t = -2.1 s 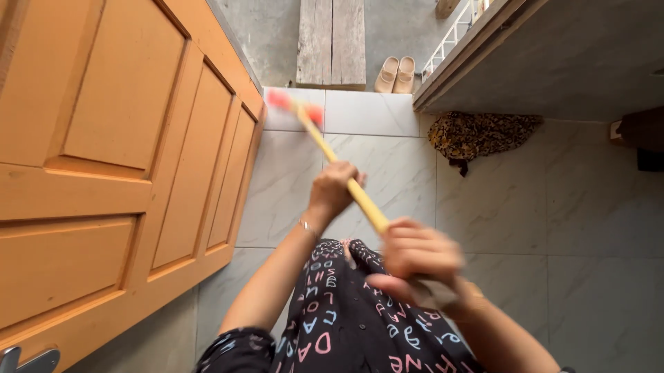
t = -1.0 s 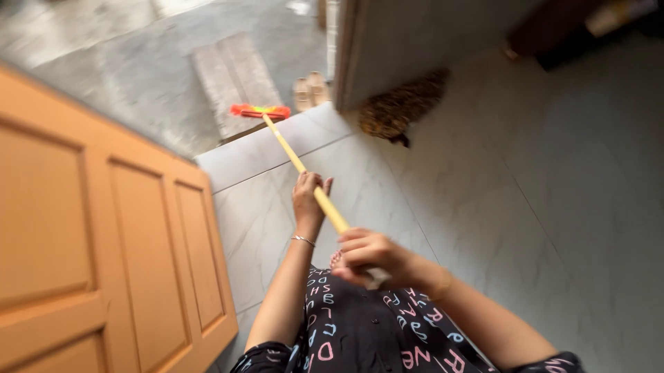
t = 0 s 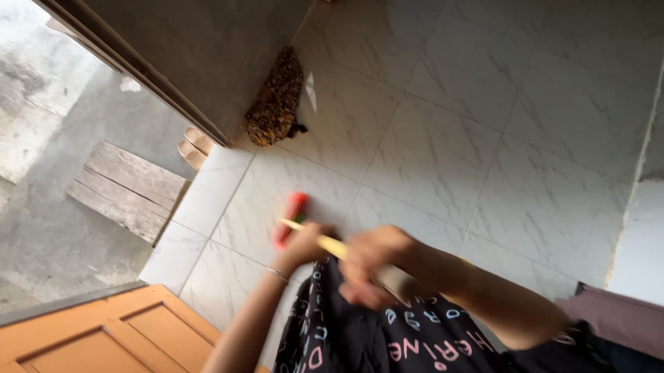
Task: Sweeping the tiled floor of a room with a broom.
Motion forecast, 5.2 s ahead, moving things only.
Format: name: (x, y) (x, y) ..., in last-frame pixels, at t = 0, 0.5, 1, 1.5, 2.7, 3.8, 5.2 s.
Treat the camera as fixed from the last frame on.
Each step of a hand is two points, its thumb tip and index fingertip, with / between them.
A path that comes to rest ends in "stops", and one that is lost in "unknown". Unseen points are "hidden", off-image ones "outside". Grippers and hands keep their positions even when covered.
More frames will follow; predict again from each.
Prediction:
red broom with yellow handle: (324, 241) (419, 272) outside (473, 268) (586, 167) outside outside
left hand: (334, 245)/(338, 241) (407, 268)/(407, 262) (628, 371)/(610, 361) (444, 273)/(438, 268) (545, 186)/(539, 185) outside outside
right hand: (354, 301)/(384, 296) (523, 335)/(528, 341) outside (597, 306)/(605, 321) outside outside outside

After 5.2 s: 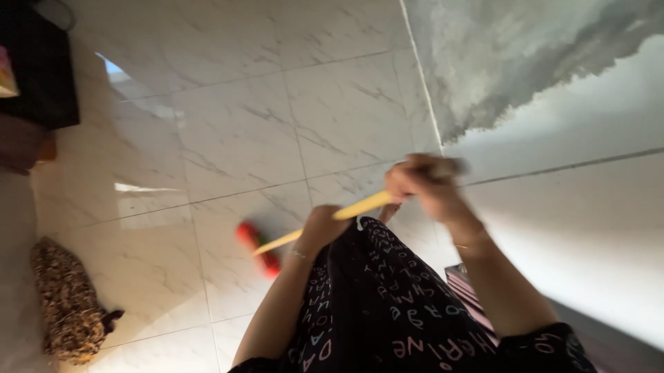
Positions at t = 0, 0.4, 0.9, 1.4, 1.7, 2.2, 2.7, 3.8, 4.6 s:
red broom with yellow handle: (340, 214) (362, 174) (459, 47) (360, 110) (384, 43) outside (303, 21) outside outside
left hand: (351, 217)/(345, 218) (363, 184)/(359, 183) (466, 82)/(464, 86) (356, 129)/(353, 134) (385, 79)/(382, 72) outside/(406, 8) (307, 59)/(304, 61) outside outside
right hand: (400, 173)/(411, 190) (438, 104)/(443, 116) (483, 74)/(516, 61) (423, 45)/(435, 55) outside outside outside outside outside

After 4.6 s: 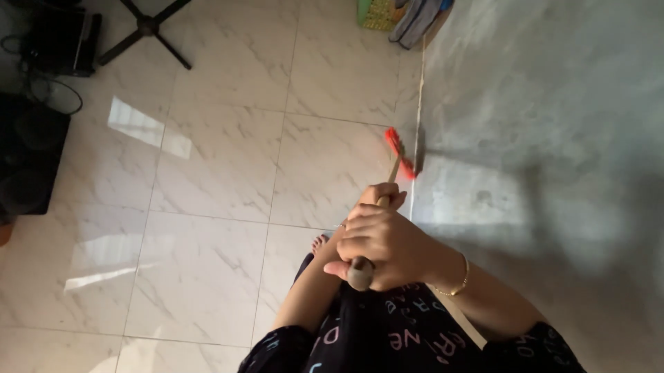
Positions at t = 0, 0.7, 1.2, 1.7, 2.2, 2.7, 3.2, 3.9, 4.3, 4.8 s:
red broom with yellow handle: (392, 180) (272, 203) (421, 40) (364, 72) (353, 21) outside (259, 55) outside outside outside
left hand: (387, 193)/(396, 195) (278, 206)/(276, 207) (446, 74)/(437, 80) (364, 102)/(362, 101) (357, 61)/(356, 57) (376, 13)/(373, 16) (269, 85)/(265, 86) outside outside/(289, 7) outside
right hand: (336, 272)/(366, 265) (322, 167)/(330, 174) (459, 53)/(486, 35) outside outside outside outside outside outside outside

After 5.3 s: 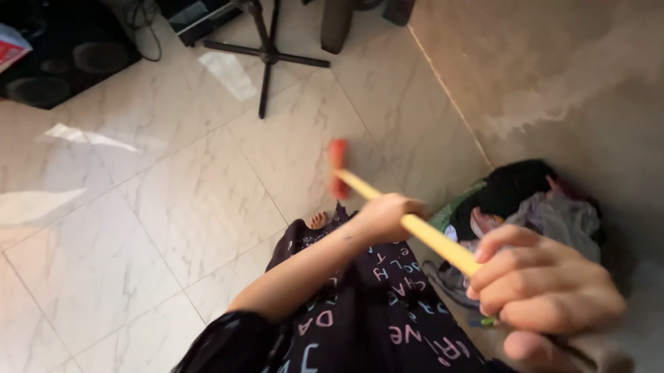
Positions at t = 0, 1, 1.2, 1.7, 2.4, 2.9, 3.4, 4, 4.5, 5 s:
red broom with yellow handle: (409, 222) (531, 64) (523, 85) (361, 129) (478, 9) (329, 115) (481, 26) (422, 131) (511, 99) (444, 188)
left hand: (415, 225)/(418, 216) (528, 115)/(524, 108) (510, 106)/(505, 103) (351, 140)/(349, 136) (484, 34)/(477, 38) (330, 125)/(327, 124) (488, 33)/(476, 29) (397, 131)/(397, 129) (467, 82)/(472, 69) (418, 157)/(410, 146)
right hand: (480, 320)/(486, 301) (560, 113)/(598, 97) (592, 107)/(625, 87) (459, 101)/(463, 105) outside (413, 60)/(420, 65) outside (543, 100)/(559, 85) outside (560, 255)/(570, 224)

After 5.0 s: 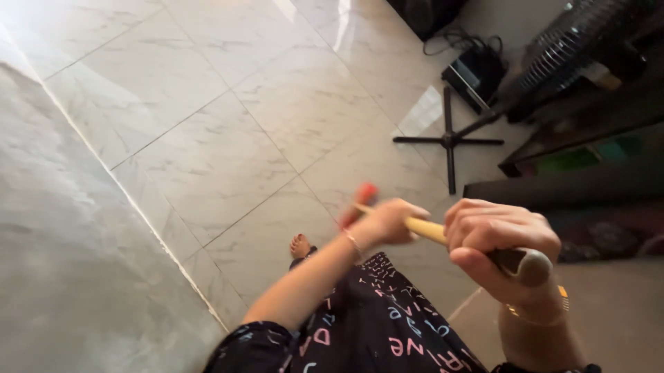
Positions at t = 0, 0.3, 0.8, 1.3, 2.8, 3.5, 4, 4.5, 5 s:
red broom with yellow handle: (413, 225) (308, 166) (253, 218) (244, 205) (275, 111) (401, 133) (333, 53) outside outside
left hand: (416, 232)/(425, 222) (320, 163)/(316, 161) (292, 219)/(285, 218) (283, 197)/(278, 203) (299, 121)/(287, 127) (441, 181)/(444, 174) (340, 84)/(339, 83) (395, 61)/(397, 54) (367, 49)/(372, 45)
right hand: (428, 242)/(451, 254) (313, 222)/(332, 223) (299, 191)/(315, 202) (208, 258)/(256, 245) (271, 154)/(295, 149) (378, 101)/(395, 105) (345, 38)/(353, 44) outside outside

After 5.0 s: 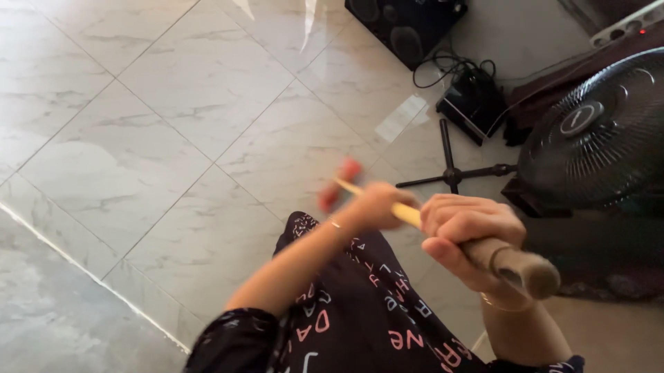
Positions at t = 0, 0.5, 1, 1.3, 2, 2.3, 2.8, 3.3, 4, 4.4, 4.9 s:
red broom with yellow handle: (399, 210) (372, 97) (478, 42) (380, 20) (351, 137) (331, 140) (270, 143) (263, 305) (185, 243) (37, 234) (92, 220)
left hand: (406, 217)/(410, 209) (377, 106)/(374, 104) (482, 85)/(486, 73) (383, 47)/(384, 44) (354, 147)/(349, 153) (341, 144)/(337, 149) (274, 133)/(275, 132) (287, 269)/(283, 268) (208, 209)/(211, 219) (124, 197)/(126, 213) (156, 196)/(157, 213)
right hand: (417, 232)/(441, 245) (428, 124)/(436, 123) outside outside (364, 57)/(370, 60) (343, 74)/(358, 72) (333, 216)/(326, 207) (240, 302)/(252, 290) (223, 342)/(219, 326) outside (27, 202)/(31, 171)

